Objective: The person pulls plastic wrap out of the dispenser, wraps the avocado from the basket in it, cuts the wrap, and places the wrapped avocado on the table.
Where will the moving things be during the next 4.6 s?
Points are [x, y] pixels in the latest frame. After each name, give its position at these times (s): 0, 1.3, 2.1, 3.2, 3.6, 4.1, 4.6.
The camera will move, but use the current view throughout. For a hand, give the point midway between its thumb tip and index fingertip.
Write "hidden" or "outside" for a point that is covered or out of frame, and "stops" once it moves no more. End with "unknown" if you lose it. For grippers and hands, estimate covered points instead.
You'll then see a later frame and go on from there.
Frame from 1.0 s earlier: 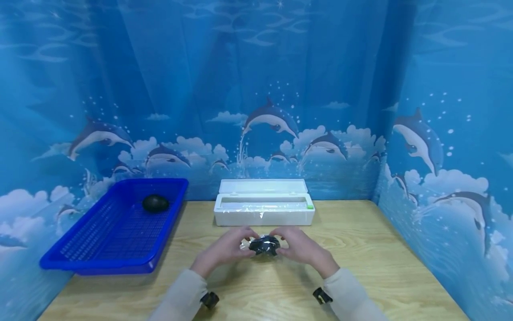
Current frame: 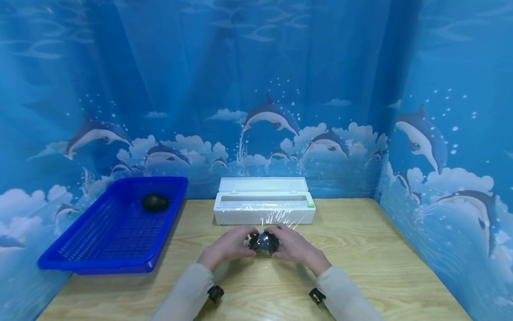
left hand: [257, 246] [261, 233] [261, 231] [265, 235] [267, 236] [264, 232] [253, 228]
right hand: [269, 244] [268, 231] [268, 233] [267, 235] [267, 236] [271, 231] [297, 210]

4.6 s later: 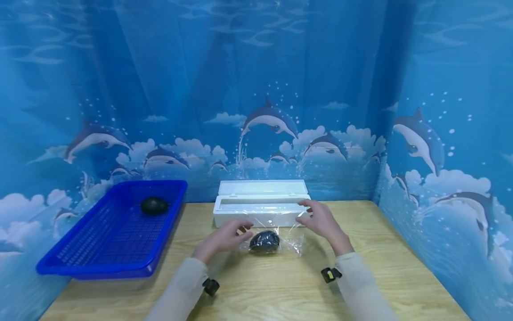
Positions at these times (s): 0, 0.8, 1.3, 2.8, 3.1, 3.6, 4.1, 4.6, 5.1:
left hand: [253, 231] [247, 231] [246, 230] [281, 207] [291, 209] [306, 211] [310, 214] [307, 212] [305, 212]
right hand: [296, 212] [303, 210] stops

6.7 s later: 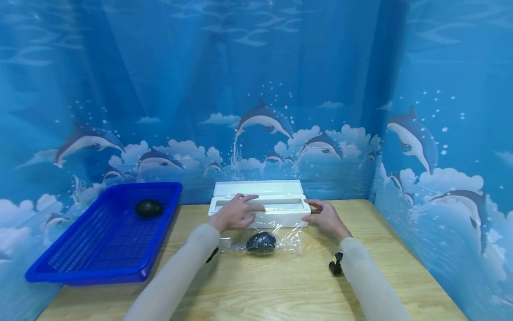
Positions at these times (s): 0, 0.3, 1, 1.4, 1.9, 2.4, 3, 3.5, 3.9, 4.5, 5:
clear plastic wrap sheet: [264, 238] [264, 238] [264, 238] [264, 238] [264, 238] [264, 238] [264, 238] [264, 238] [264, 238] [264, 242] [263, 250]
left hand: [260, 214] [256, 214] [241, 217] [239, 217] [236, 217] [230, 217] [221, 216] [216, 215] [230, 211] [262, 244] [263, 250]
right hand: [303, 208] [303, 208] [303, 208] [303, 208] [303, 208] [303, 208] [303, 207] [303, 208] [303, 208] [269, 236] [267, 249]

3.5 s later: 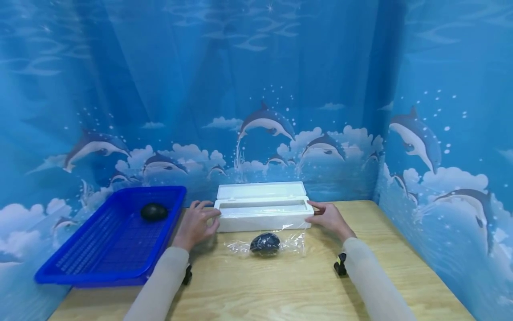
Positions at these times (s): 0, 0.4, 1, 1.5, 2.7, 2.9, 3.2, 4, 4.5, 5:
dark avocado: [265, 244] [265, 244] [265, 243] [268, 249] [270, 260] [269, 260] [270, 259] [271, 259] [272, 262] [276, 257]
clear plastic wrap sheet: [267, 243] [267, 243] [267, 242] [268, 249] [271, 260] [270, 259] [270, 259] [273, 261] [274, 263] [281, 262]
left hand: [220, 217] [234, 213] [265, 245] [266, 251] [266, 257] [265, 257] [266, 254] [269, 259] [269, 258] [271, 252]
right hand: [306, 209] [306, 209] [272, 237] [270, 250] [272, 255] [271, 255] [269, 262] [270, 260] [275, 258] [276, 252]

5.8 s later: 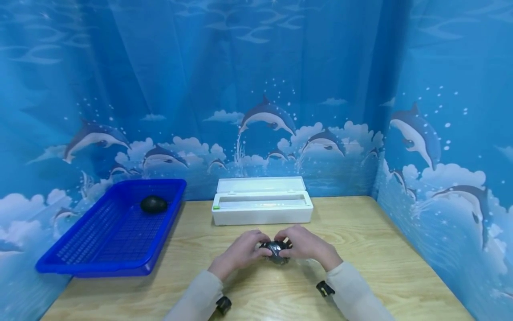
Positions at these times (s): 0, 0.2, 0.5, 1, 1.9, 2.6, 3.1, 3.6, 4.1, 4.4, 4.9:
dark avocado: [276, 251] [278, 254] [281, 254] [278, 254] [269, 264] [269, 266] [268, 258] [266, 242] [265, 237] stops
clear plastic wrap sheet: [276, 252] [281, 256] [281, 255] [284, 259] [270, 274] [272, 281] [271, 273] [270, 259] [269, 248] [269, 248] [267, 242]
left hand: [273, 249] [273, 248] [272, 247] [264, 243] [268, 255] [268, 263] [269, 258] [267, 244] [266, 239] stops
right hand: [276, 252] [277, 256] [279, 254] [277, 250] [267, 258] [270, 271] [271, 264] [266, 247] [264, 241] stops

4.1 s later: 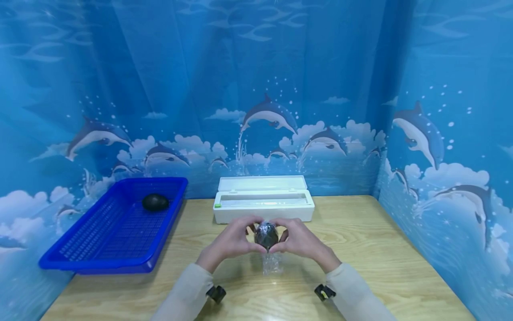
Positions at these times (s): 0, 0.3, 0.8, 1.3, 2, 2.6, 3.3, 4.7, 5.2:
dark avocado: [266, 235] [267, 236] [266, 234] [267, 232] [269, 241] [269, 253] [268, 257] stops
clear plastic wrap sheet: [270, 247] [270, 247] [268, 241] [267, 231] [270, 235] [269, 251] stops
left hand: [267, 238] [267, 238] [266, 237] [267, 231] [264, 233] [264, 248] [262, 241] [262, 237] [264, 242]

